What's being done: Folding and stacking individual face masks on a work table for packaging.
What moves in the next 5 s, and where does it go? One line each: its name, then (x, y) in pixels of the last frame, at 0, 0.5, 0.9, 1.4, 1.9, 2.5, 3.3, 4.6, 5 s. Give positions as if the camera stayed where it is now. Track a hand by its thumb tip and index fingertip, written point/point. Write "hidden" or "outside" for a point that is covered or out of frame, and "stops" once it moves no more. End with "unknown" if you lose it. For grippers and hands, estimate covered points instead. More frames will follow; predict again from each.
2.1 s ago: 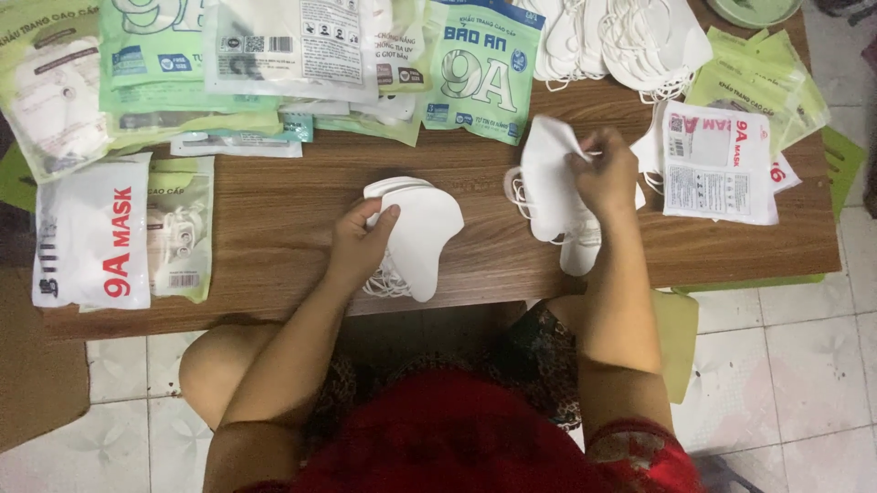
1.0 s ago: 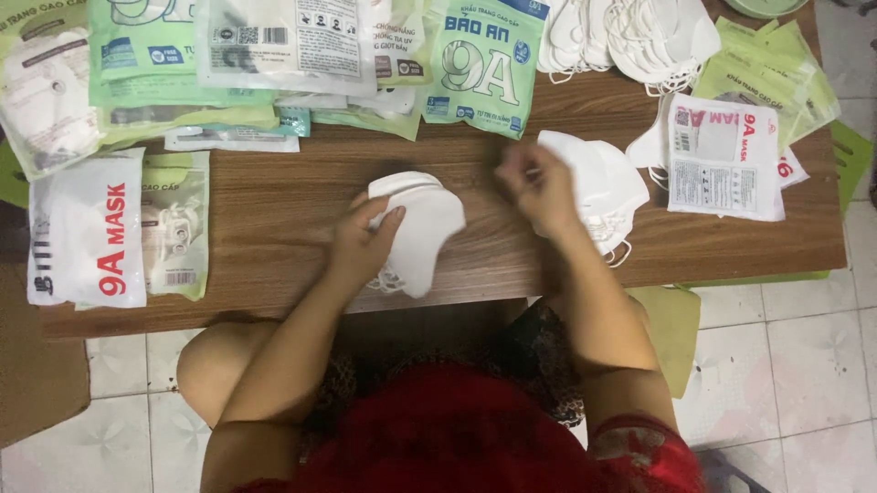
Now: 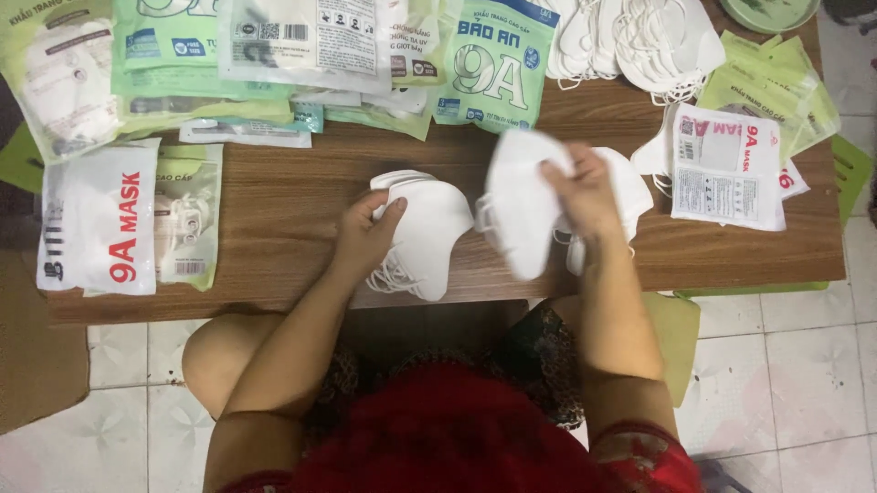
stack of white face masks: (418, 231) (425, 239) (424, 247) (434, 240) (443, 242) (413, 207) stops
white folded face mask: (525, 200) (436, 241) hidden hidden hidden hidden hidden hidden hidden
left hand: (398, 199)/(405, 197) (412, 208)/(414, 204) (413, 209)/(396, 180) (394, 196)/(417, 208) (399, 200)/(424, 214) (406, 200)/(397, 187) (403, 196)/(413, 187) stops
right hand: (542, 162)/(549, 154) (459, 204)/(458, 185) (434, 234)/(431, 209) (437, 242)/(437, 210) (455, 261)/(446, 227) (468, 215)/(457, 175) (472, 212)/(465, 193) (473, 205)/(464, 187) (471, 209)/(465, 182)

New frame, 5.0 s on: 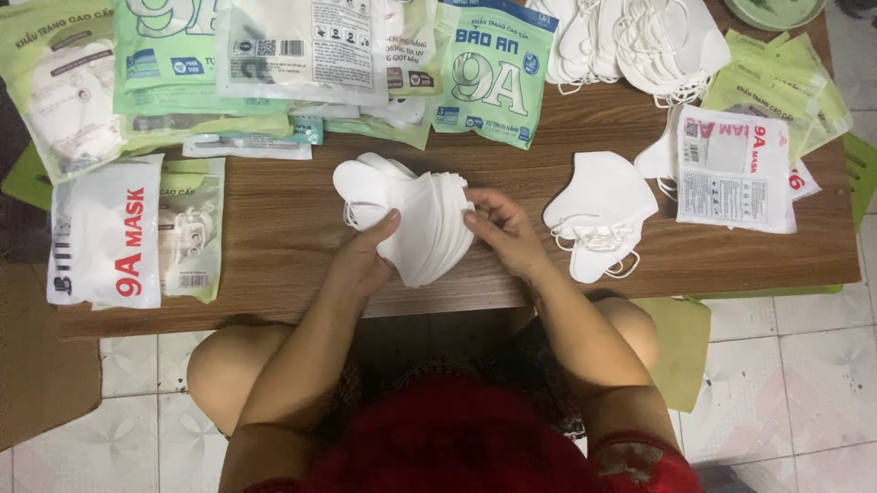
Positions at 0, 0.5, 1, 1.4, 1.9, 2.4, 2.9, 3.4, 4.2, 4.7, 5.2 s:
stack of white face masks: (412, 219) (413, 221) (413, 221) (412, 222) (413, 221) (414, 222) (412, 222) (412, 222) (424, 223) (422, 225) (540, 128)
left hand: (403, 209)/(412, 196) (404, 211)/(413, 201) (405, 212)/(411, 201) (405, 209)/(411, 197) (404, 212)/(412, 200) (404, 212)/(412, 202) (404, 213)/(413, 202) (404, 214)/(410, 201) (418, 223)/(422, 209) (423, 222)/(420, 205) (425, 231)/(381, 188)
right hand: (468, 217)/(462, 190) (463, 222)/(461, 191) (460, 227)/(458, 196) (460, 222)/(459, 179) (460, 225)/(459, 189) (458, 224)/(454, 190) (454, 226)/(454, 193) (456, 220)/(459, 176) (475, 211)/(472, 172) (458, 233)/(469, 166) (556, 174)/(581, 132)

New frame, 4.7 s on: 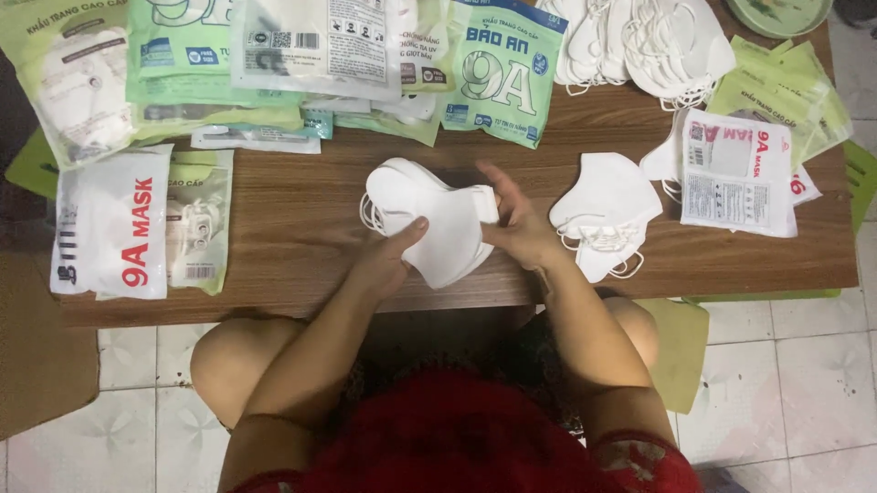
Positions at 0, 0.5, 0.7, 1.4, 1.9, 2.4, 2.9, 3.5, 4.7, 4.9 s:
stack of white face masks: (432, 222) (552, 128) (455, 183) (386, 194) (384, 193) (310, 182) (299, 184) (505, 203) (441, 249) (430, 255)
white folded face mask: hidden (476, 241) (476, 241) (485, 226) (548, 201) stops
white 9A MASK plastic pouch: (736, 171) (736, 171) (736, 171) (736, 171) (751, 171) (739, 119) (421, 218) (383, 235) (359, 229) (359, 229)
left hand: (434, 219)/(429, 202) (436, 228)/(391, 184) (442, 243)/(416, 198) (387, 202)/(394, 186) (388, 198)/(392, 180) (315, 194)/(320, 166) (311, 205)/(293, 169) (429, 246)/(409, 212) (420, 251)/(409, 229) (431, 248)/(409, 229)
right hand: (468, 231)/(480, 165) (566, 175)/(593, 134) (493, 209)/(512, 166) (490, 232)/(496, 212) (675, 194)/(709, 167) (689, 175)/(699, 162) (384, 281)/(377, 222) (505, 207)/(538, 203) (471, 246)/(467, 215) (434, 251)/(437, 234)

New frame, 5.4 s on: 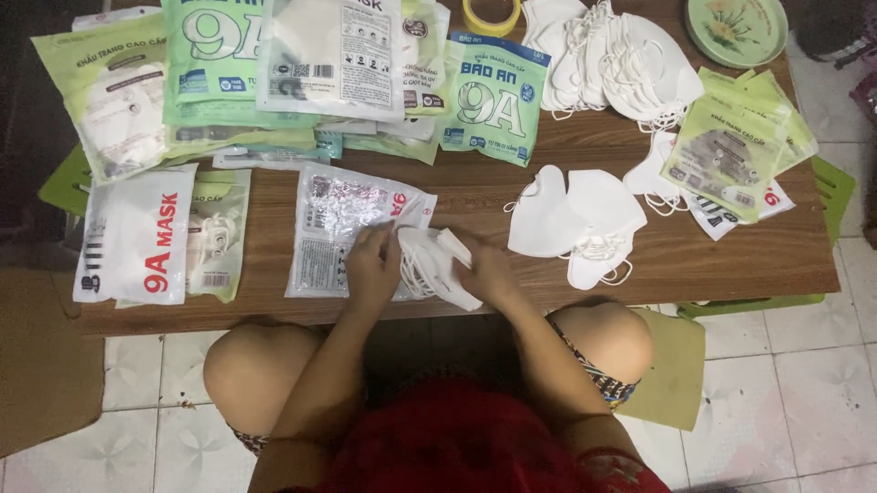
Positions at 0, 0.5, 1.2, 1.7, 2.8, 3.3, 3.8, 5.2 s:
stack of white face masks: (438, 266) (442, 263) (418, 248) hidden hidden hidden hidden hidden
white folded face mask: (540, 215) (540, 215) (540, 215) (540, 215) (540, 215) (539, 218) (512, 210) (439, 249)
white 9A MASK plastic pouch: (359, 233) (363, 225) (397, 233) (426, 300) (311, 230) stops
white folded face mask: hidden hidden hidden hidden hidden (611, 204) (611, 204) (585, 205)
left hand: (394, 231)/(397, 229) (403, 241)/(400, 225) (438, 267)/(438, 249) (410, 273)/(384, 228) (338, 248)/(323, 230) (386, 243)/(387, 234) (454, 238)/(454, 212) (412, 213)/(423, 208)
right hand: (448, 260)/(449, 239) (464, 259)/(459, 240) (424, 261)/(429, 246) (434, 287)/(430, 264) (341, 233)/(364, 206) (535, 219)/(540, 184) (514, 241)/(504, 231) (599, 180)/(606, 173)

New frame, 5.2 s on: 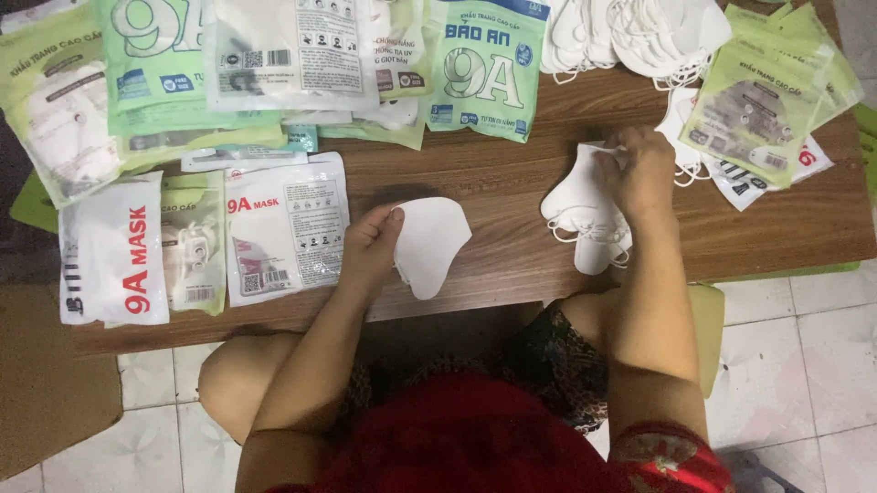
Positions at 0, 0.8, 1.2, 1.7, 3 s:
white folded face mask: (586, 185) (462, 244) (448, 244) (447, 247) hidden
white folded face mask: hidden (615, 179) (615, 179) (588, 180) (451, 247)
left hand: (394, 211)/(407, 203) (448, 247)/(447, 224) (420, 226)/(427, 224) stops
right hand: (602, 153)/(610, 146) (471, 228)/(460, 215) (530, 179)/(533, 167) (591, 165)/(612, 139) (462, 215)/(465, 206)

